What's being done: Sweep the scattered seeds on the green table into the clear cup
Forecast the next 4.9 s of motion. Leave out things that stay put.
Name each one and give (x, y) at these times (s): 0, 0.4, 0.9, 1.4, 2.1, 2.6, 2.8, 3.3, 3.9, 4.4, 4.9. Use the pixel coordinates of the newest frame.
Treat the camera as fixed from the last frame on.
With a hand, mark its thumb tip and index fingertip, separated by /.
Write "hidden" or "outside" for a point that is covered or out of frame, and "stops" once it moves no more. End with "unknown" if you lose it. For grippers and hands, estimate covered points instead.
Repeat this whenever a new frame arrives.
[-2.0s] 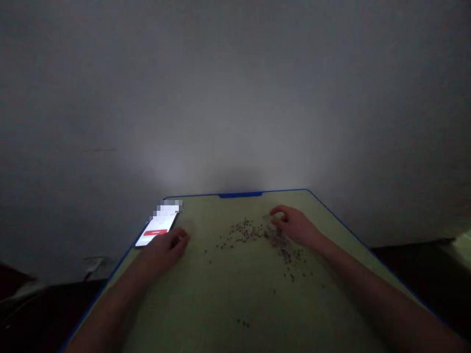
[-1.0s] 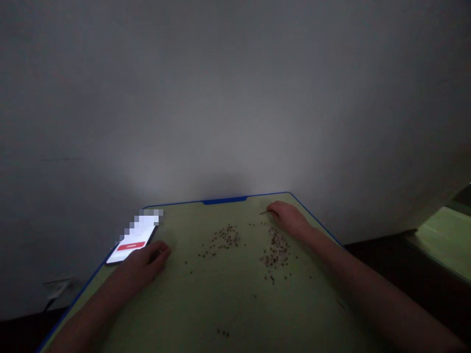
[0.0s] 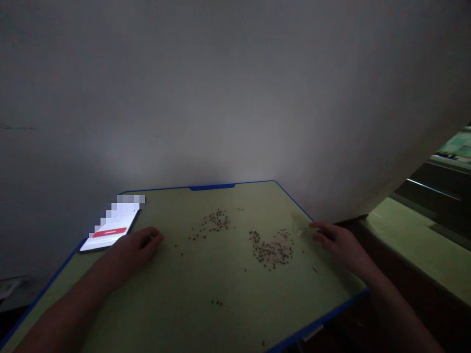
clear plastic scraper: (305, 233) (302, 262) (260, 294) (260, 302) (251, 322) (238, 314) (229, 311) (203, 319) outside outside (247, 262)
scattered small dark seeds: (250, 240) (250, 240) (252, 245) (247, 251) (247, 251) (247, 251) (246, 252) (243, 255) (236, 260) stops
right hand: (315, 233)/(309, 228) (305, 258)/(301, 255) (259, 277)/(258, 271) (260, 287)/(257, 280) (256, 309)/(250, 304) (242, 300)/(239, 294) (234, 295)/(231, 289) (209, 302)/(205, 295) outside outside (251, 255)/(249, 254)

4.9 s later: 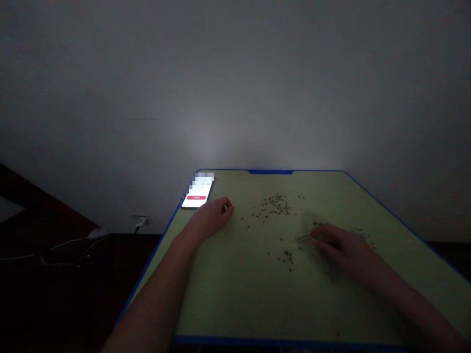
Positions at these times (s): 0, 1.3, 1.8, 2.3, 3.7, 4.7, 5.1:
clear plastic scraper: (309, 244) (292, 262) (284, 266) (284, 258) (298, 252) (342, 246) (339, 245)
scattered small dark seeds: (283, 218) (300, 228) (300, 230) (301, 229) (301, 229) (301, 229) (300, 222)
right hand: (316, 239)/(311, 238) (297, 254)/(290, 253) (293, 261)/(285, 257) (283, 245)/(278, 242) (304, 236)/(298, 235) (352, 247)/(343, 249) (348, 247)/(341, 250)

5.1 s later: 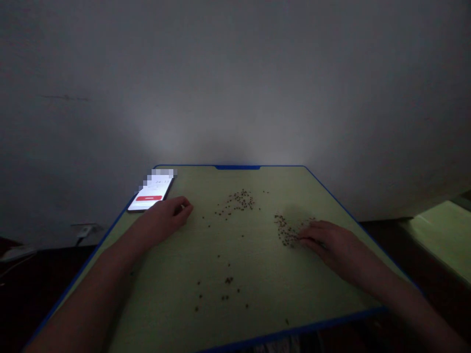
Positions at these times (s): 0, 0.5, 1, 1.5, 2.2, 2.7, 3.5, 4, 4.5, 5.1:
clear plastic scraper: (296, 238) (289, 215) (279, 228) (276, 251) (278, 278) (305, 303) (299, 305) (301, 313) (285, 293) (223, 260)
left hand: (192, 208)/(190, 214) (192, 209)/(189, 213) (193, 210)/(190, 215) (194, 210)/(190, 216) (196, 210)/(191, 215) (198, 210)/(193, 214) (198, 211)/(193, 216) (197, 211)/(193, 217) (195, 211)/(192, 219) (183, 201)/(184, 208)
right hand: (303, 239)/(297, 243) (293, 214)/(290, 218) (286, 226)/(282, 230) (289, 261)/(277, 258) (303, 287)/(278, 282) (332, 304)/(307, 300) (305, 297)/(288, 293) (314, 304)/(296, 300) (290, 282)/(284, 270) (226, 249)/(219, 241)

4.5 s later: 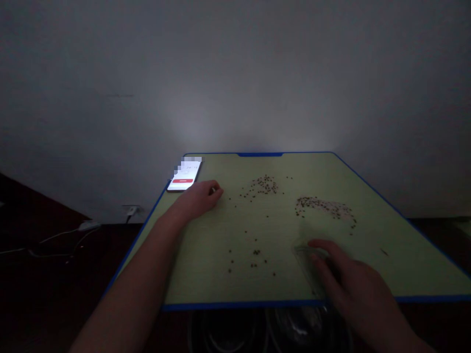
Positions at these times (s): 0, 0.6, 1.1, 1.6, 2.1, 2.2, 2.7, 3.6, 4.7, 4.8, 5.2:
clear plastic scraper: (309, 267) (249, 233) (170, 246) (237, 215) (249, 280) (234, 270) (223, 183) (281, 167) (225, 175) (227, 168) (246, 174)
scattered small dark seeds: (294, 205) (294, 205) (294, 205) (294, 205) (293, 206) (293, 206) (260, 215) stops
left hand: (222, 191)/(219, 198) (212, 181)/(212, 187) (160, 156)/(167, 162) (164, 159)/(170, 166) (173, 161)/(178, 171) (174, 162)/(178, 171) (179, 165)/(183, 175) (186, 167)/(186, 179) stops
right hand: (315, 257)/(308, 248) (252, 223)/(245, 217) (171, 234)/(168, 224) (245, 219)/(241, 218) (252, 273)/(252, 286) (248, 266)/(244, 277) (230, 182)/(227, 185) (284, 166)/(279, 167) (231, 171)/(225, 173) (234, 166)/(227, 167) (251, 172)/(247, 174)

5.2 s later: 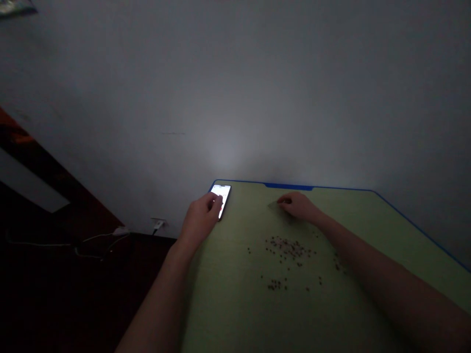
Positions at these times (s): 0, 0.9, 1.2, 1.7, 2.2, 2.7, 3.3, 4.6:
clear plastic scraper: (275, 205) (218, 280) (235, 322) (268, 338) (321, 327) (335, 273) (339, 275) (304, 323)
scattered small dark seeds: (291, 255) (291, 255) (336, 258) (335, 258) (305, 248) (305, 254) stops
right hand: (281, 204)/(277, 205) (222, 269)/(212, 275) (232, 306)/(223, 318) (262, 323)/(254, 337) (310, 315)/(305, 328) (340, 265)/(333, 269) (350, 272)/(341, 275) outside

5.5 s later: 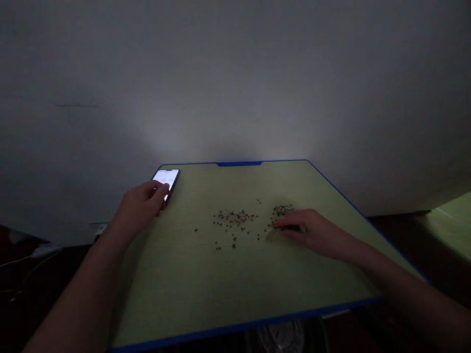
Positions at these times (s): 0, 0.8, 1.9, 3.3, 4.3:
clear plastic scraper: (274, 233) (283, 293) (334, 201) (310, 273) (256, 241)
scattered small dark seeds: (247, 220) (247, 220) (247, 220) (264, 224) (244, 225)
left hand: (170, 188)/(168, 198) (173, 189)/(171, 200) (175, 189)/(171, 201) (176, 192)/(171, 206) (175, 194)/(171, 208)
right hand: (284, 231)/(272, 230) (284, 283)/(274, 286) (341, 202)/(337, 201) (315, 261)/(312, 256) (257, 234)/(255, 227)

